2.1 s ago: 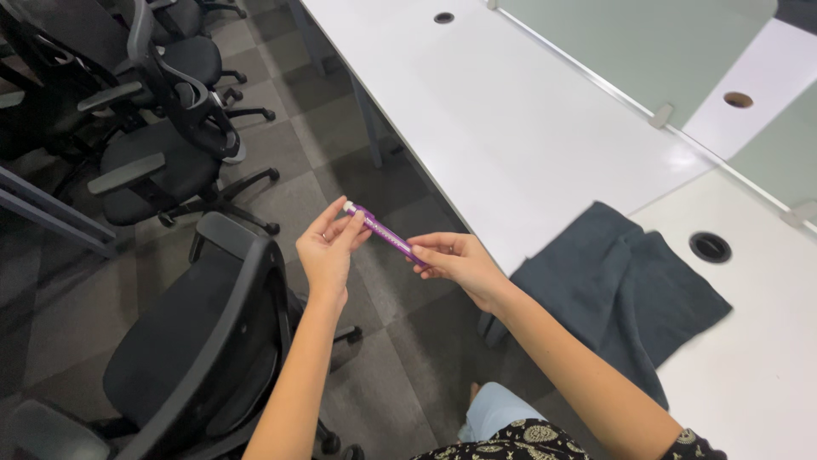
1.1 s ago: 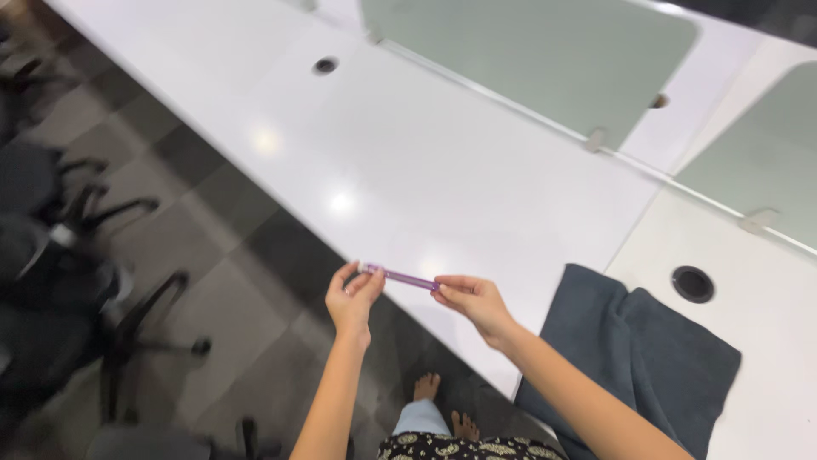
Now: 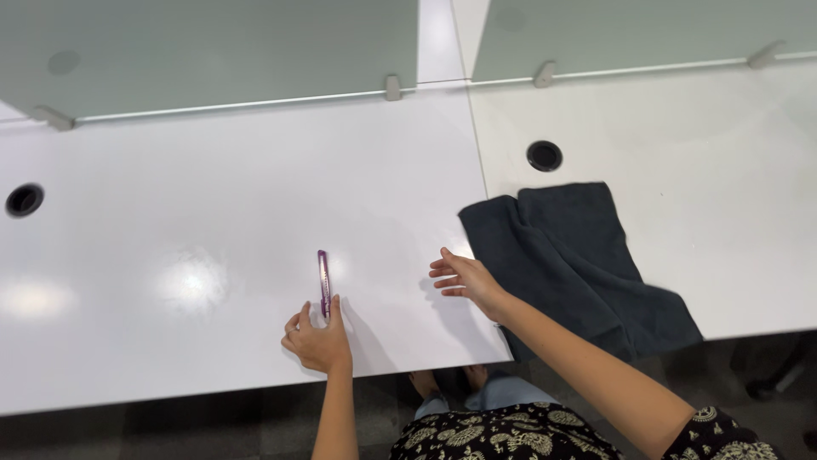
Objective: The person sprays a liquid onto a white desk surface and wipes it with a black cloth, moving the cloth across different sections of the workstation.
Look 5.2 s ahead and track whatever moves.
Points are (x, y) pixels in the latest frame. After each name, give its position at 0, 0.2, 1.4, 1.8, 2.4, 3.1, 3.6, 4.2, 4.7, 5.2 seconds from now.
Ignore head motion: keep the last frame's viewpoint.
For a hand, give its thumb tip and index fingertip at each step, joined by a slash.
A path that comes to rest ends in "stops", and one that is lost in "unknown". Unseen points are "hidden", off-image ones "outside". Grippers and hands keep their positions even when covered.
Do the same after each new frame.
purple marker pen: (324, 285) (310, 257) (310, 257) (310, 257) hidden hidden hidden hidden hidden hidden
black cloth: (568, 271) (568, 271) (488, 269) (479, 282) (407, 214) (489, 199) (454, 204) (416, 186) (456, 204) (466, 211)
left hand: (336, 303)/(314, 310) (354, 293)/(328, 295) (405, 221)/(386, 203) (407, 210)/(384, 192) (321, 172)/(288, 168) (306, 201)/(279, 180) (324, 199)/(292, 180) (341, 200)/(304, 181) (327, 199)/(298, 181) (361, 185)/(334, 166)
right hand: (444, 250)/(432, 270) (464, 265)/(463, 263) (531, 257)/(544, 236) (467, 246)/(495, 213) (375, 184)/(382, 151) (484, 135)/(498, 104) (405, 160)/(415, 117) (347, 174)/(345, 132) (438, 140)/(454, 106) (413, 194)/(424, 153)

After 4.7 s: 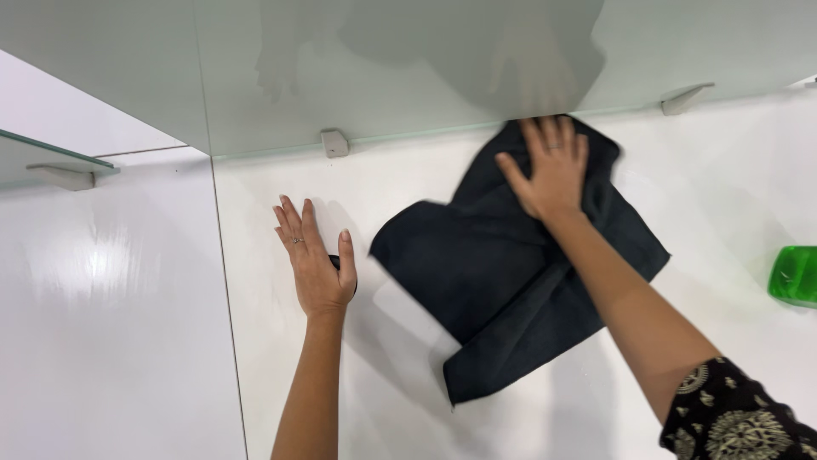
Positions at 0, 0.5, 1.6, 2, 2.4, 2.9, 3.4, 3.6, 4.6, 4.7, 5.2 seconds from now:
black cloth: (517, 262) (532, 294) (602, 336) (609, 325) (565, 337) (538, 391) (541, 382) (529, 368) (589, 344) (575, 344) (565, 323)
left hand: (342, 230)/(305, 199) (389, 214)/(356, 184) (349, 197)/(332, 182) (354, 198)/(335, 179) (394, 169)/(379, 148) (406, 157)/(389, 143) (388, 150)/(367, 133) (405, 191)/(380, 163) (577, 345)/(542, 308) (569, 335)/(530, 300) (552, 325)/(506, 284)
right hand: (495, 160)/(523, 115) (455, 229)/(476, 176) (568, 274)/(582, 230) (536, 260)/(559, 209) (450, 319)/(455, 265) (436, 405)/(431, 346) (432, 377)/(437, 320) (437, 333)/(447, 281) (606, 320)/(649, 293) (591, 320)/(634, 290) (588, 296)/(635, 267)

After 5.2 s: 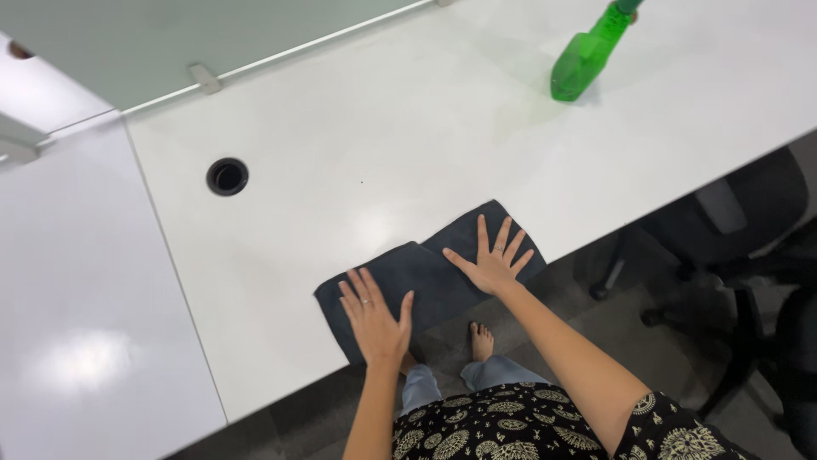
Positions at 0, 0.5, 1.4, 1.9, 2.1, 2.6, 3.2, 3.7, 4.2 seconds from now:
black cloth: (428, 286) (421, 305) (325, 310) (304, 260) (284, 236) (246, 173) (220, 144) (212, 135) (221, 171)
left hand: (410, 292)/(361, 270) (418, 291)/(350, 296) (331, 260)/(260, 271) (293, 198)/(234, 207) (274, 173)/(216, 179) (234, 105)/(178, 109) (200, 61)/(159, 82) (205, 68)/(160, 70) (234, 128)/(184, 122)
right hand: (444, 256)/(483, 218) (442, 299)/(472, 252) (350, 289)/(392, 226) (324, 226)/(359, 161) (309, 204)/(345, 140) (277, 138)/(312, 73) (240, 93)/(270, 37) (235, 97)/(246, 46) (265, 158)/(263, 111)

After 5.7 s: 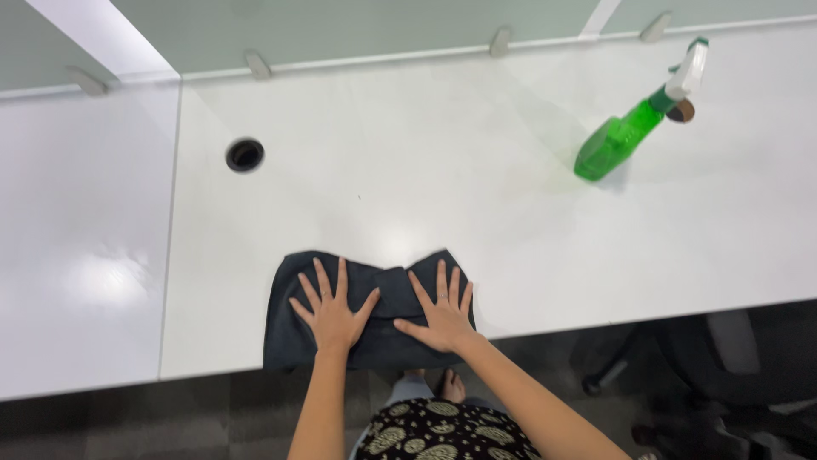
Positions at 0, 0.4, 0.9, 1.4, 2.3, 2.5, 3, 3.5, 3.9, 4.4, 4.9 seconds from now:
black cloth: (370, 313) (344, 314) (326, 276) (314, 262) stops
green spray bottle: (623, 137) (623, 137) (623, 137) (623, 137) (626, 138) (602, 155) (637, 198) (669, 201) (711, 213) (704, 270) (751, 270)
left hand: (376, 295)/(338, 260) (344, 266)/(303, 240) (304, 203)/(269, 195) (442, 209)/(389, 194) (462, 228)/(374, 218) stops
right hand: (396, 329)/(412, 276) (445, 283)/(454, 227) (511, 233)/(525, 184) (626, 174)/(713, 144) (658, 85)/(678, 49) (616, 107)/(619, 83) (612, 131)/(613, 122) (649, 121)/(664, 125) (692, 131)/(703, 143) (652, 217)/(653, 210) (700, 218)/(707, 211)

